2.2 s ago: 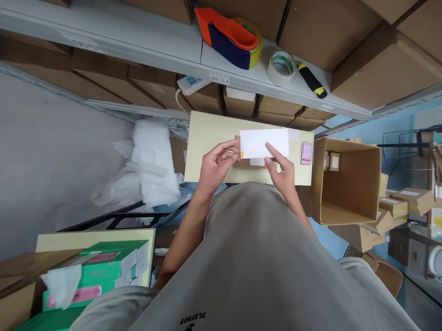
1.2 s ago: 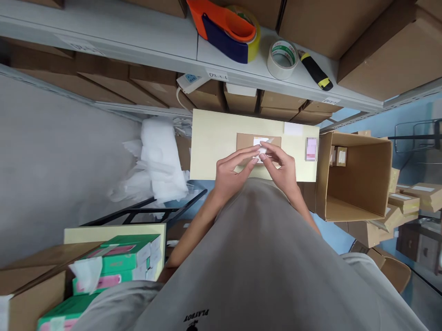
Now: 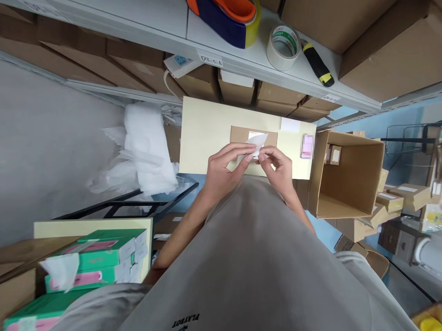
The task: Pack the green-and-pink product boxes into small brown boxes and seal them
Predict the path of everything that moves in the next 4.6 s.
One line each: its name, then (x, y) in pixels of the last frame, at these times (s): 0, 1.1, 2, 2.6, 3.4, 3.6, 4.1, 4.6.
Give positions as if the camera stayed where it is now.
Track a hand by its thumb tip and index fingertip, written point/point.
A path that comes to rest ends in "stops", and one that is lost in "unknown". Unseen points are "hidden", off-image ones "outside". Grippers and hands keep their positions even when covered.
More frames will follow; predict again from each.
white shipping label: (257, 144) (251, 154) (235, 153) (142, 149) (178, 145) (200, 153) (249, 164) (265, 168)
left hand: (256, 157)/(257, 153) (246, 157)/(248, 160) (215, 145)/(214, 151) (115, 156)/(125, 163) (157, 168)/(169, 164) (198, 172)/(203, 172) (247, 180)/(245, 183) (269, 181)/(265, 186)
right hand: (258, 154)/(254, 156) (245, 161)/(246, 162) (250, 161)/(252, 165) (239, 159)/(242, 160) (188, 133)/(194, 137) (227, 124)/(225, 132) (253, 159)/(254, 163) (267, 152)/(266, 156)

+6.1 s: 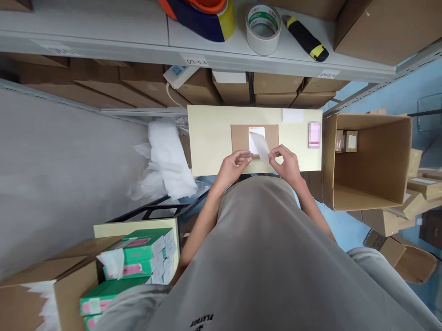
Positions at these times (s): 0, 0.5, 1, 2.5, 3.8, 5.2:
left hand: (254, 158)/(252, 154) (248, 148)/(247, 151) (249, 136)/(250, 139) (249, 138)/(249, 140) (255, 146)/(249, 141) (258, 141)/(258, 131)
right hand: (269, 155)/(271, 158) (265, 150)/(267, 153) (266, 139)/(267, 142) (266, 141)/(266, 145) (257, 142)/(264, 144) (263, 139)/(258, 132)

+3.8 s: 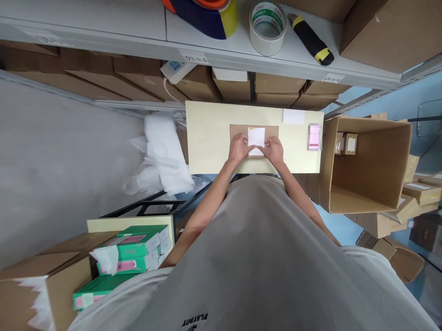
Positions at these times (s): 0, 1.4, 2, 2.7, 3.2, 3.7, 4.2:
white shipping label: (256, 141) (258, 142) (256, 141) (256, 141) (256, 142) (269, 145) (289, 154)
small brown cardboard box: (254, 141) (254, 141) (254, 141) (254, 141) (254, 141) (259, 152) (284, 161)
left hand: (254, 147)/(248, 142) (257, 142)/(258, 132) (261, 145)/(253, 131) (258, 145)/(253, 132) (229, 154)/(228, 150) unknown
right hand: (257, 143)/(264, 145) (262, 140)/(258, 133) (261, 141)/(257, 130) (265, 144)/(264, 133) (272, 156)/(278, 150) (286, 161)/(288, 151) (309, 171)/(301, 161)

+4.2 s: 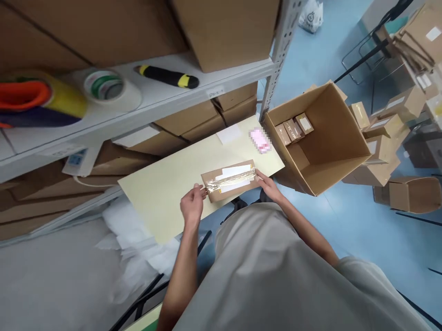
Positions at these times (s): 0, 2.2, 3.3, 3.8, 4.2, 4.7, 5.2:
small brown cardboard box: (230, 180) (296, 153) hidden hidden hidden hidden hidden
left hand: (198, 184)/(205, 187) (298, 148)/(300, 149) (205, 237)/(206, 231) outside outside outside outside
right hand: (256, 176)/(253, 168) (299, 151)/(298, 154) (220, 164)/(220, 150) outside outside outside outside

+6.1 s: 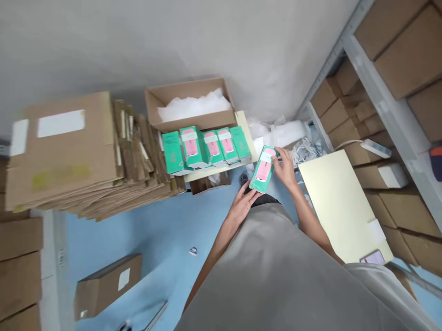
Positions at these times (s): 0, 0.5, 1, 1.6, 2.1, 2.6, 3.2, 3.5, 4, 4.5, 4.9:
green-and-pink product box: (263, 169) (303, 187) (324, 182) (344, 184) (346, 184) (351, 183) (351, 178) (348, 179) (347, 183) (350, 181) (352, 183)
left hand: (256, 189)/(253, 181) (300, 202)/(293, 198) (349, 178)/(343, 168) (381, 165)/(374, 166) (379, 178)/(375, 170) (380, 177)/(371, 161) (359, 192)/(349, 178) (352, 193)/(348, 178) (351, 190)/(345, 182) (356, 194)/(351, 176) (356, 189)/(349, 185)
right hand: (273, 156)/(271, 148) (325, 183)/(324, 177) (337, 191)/(330, 188) (357, 190)/(348, 188) (360, 192)/(348, 188) (362, 190)/(369, 187) (372, 190)/(367, 184) (365, 178)/(378, 185) (371, 185)/(373, 184) (367, 181)/(378, 188) (375, 185)/(377, 185)

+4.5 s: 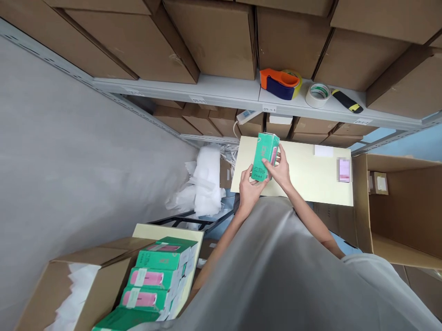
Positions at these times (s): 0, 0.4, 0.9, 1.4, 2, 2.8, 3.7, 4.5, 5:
left hand: (269, 178)/(254, 164) (263, 177)/(261, 171) (268, 173)/(254, 166) (264, 172)/(261, 167) (266, 174)/(254, 166) (263, 175)/(250, 167) (262, 177)/(250, 169) (248, 171)/(256, 174) (260, 176)/(256, 173)
right hand: (262, 159)/(280, 142) (269, 156)/(278, 141) (260, 156)/(277, 141) (268, 156)/(277, 142) (263, 156)/(276, 141) (261, 157)/(276, 141) (266, 146)/(271, 133) (268, 136)/(267, 139) (273, 134)/(270, 140)

